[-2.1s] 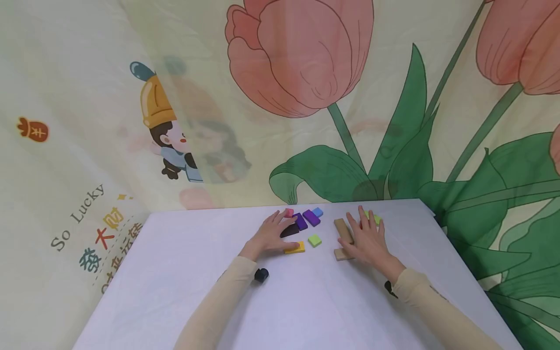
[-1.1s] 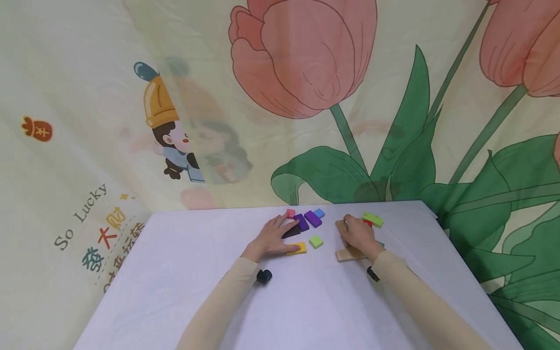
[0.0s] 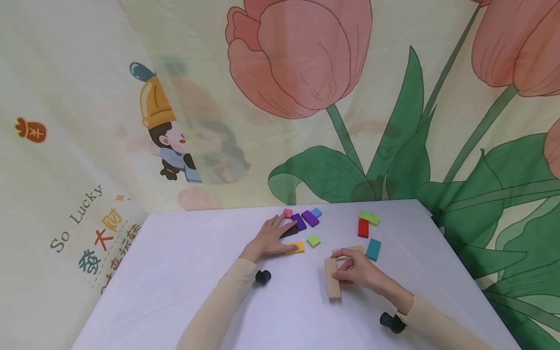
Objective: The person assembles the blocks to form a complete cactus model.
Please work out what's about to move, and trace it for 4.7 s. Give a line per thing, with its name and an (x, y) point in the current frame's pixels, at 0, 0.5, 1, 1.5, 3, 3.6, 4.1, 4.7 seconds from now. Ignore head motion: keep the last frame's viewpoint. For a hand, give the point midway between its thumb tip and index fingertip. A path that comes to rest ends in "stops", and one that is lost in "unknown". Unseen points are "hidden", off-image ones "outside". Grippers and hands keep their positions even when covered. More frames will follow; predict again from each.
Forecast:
long plain wooden block: (333, 279) (327, 325) (328, 336) hidden (328, 336) stops
long plain wooden block: (353, 250) (353, 250) (353, 250) (353, 250) (338, 255) (337, 254) (329, 273) (326, 287)
right hand: (330, 268) (324, 312) (326, 329) unknown

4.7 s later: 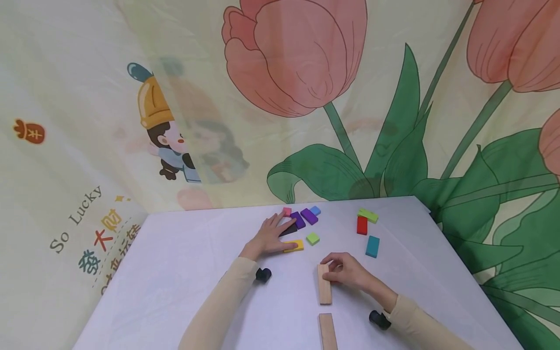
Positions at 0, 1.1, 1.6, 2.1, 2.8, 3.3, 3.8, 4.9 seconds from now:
small lime green square block: (312, 238) (312, 238) (312, 238) (314, 243) (319, 268) stops
right hand: (319, 273) (318, 282) (312, 238) (313, 240) (317, 263) (317, 266) (319, 245) (312, 215)

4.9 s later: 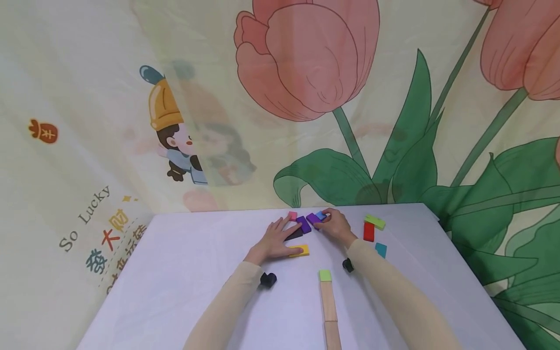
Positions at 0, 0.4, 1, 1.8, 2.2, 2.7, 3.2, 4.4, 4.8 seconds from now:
purple rectangular block: (313, 220) (316, 222) (326, 240) (323, 258) stops
red rectangular block: (368, 231) (368, 231) (368, 231) (368, 231) (368, 231) (368, 231) (369, 232) (332, 235) (322, 238)
right hand: (318, 220) (318, 224) (325, 237) (321, 255) (321, 256) (329, 247) (371, 229) (333, 229) (322, 232)

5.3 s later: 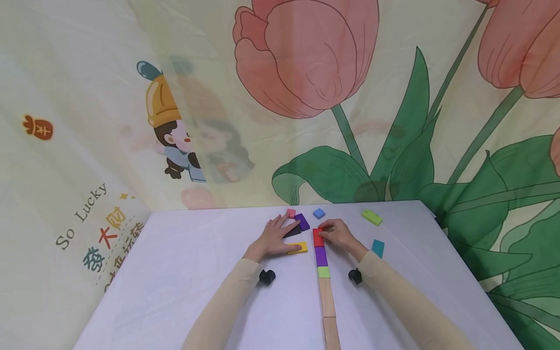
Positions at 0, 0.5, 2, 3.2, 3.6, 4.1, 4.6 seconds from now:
small light blue square block: (318, 213) (318, 213) (316, 214) (316, 225) stops
right hand: (318, 232) (318, 232) (319, 215) (318, 223) (319, 223) (310, 217) (302, 217)

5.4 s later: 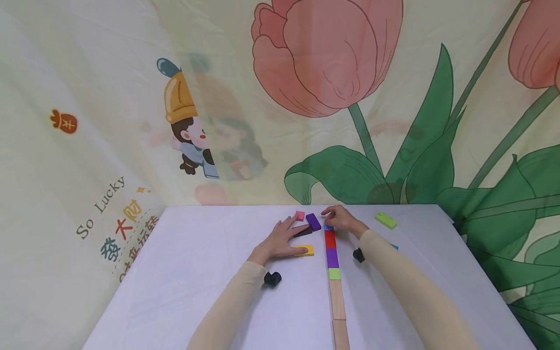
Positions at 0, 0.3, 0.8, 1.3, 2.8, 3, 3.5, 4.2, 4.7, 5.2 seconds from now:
dark purple rectangular block: (313, 222) (313, 222) (313, 221) (315, 219) (361, 280) (358, 290) (359, 302) stops
right hand: (322, 219) (315, 218) (313, 221) (315, 211) (367, 276) (364, 285) (364, 302) (362, 308) (382, 264) (394, 256)

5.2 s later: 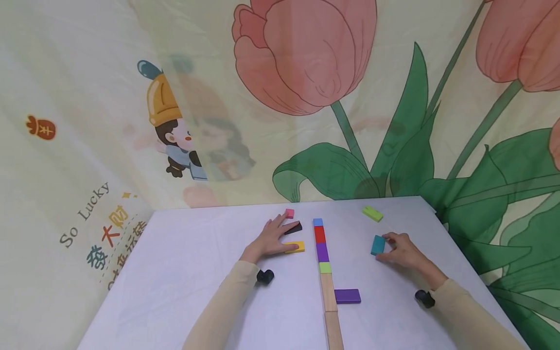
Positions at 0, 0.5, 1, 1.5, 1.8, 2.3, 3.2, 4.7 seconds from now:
teal rectangular block: (378, 245) (376, 248) (357, 271) (354, 276) stops
lime green rectangular block: (373, 213) (373, 213) (373, 213) (373, 213) (373, 213) (373, 213) (372, 214) (350, 254)
right hand: (381, 248) (379, 244) (358, 265) (354, 271) (353, 272) (362, 243) (373, 211) (348, 251)

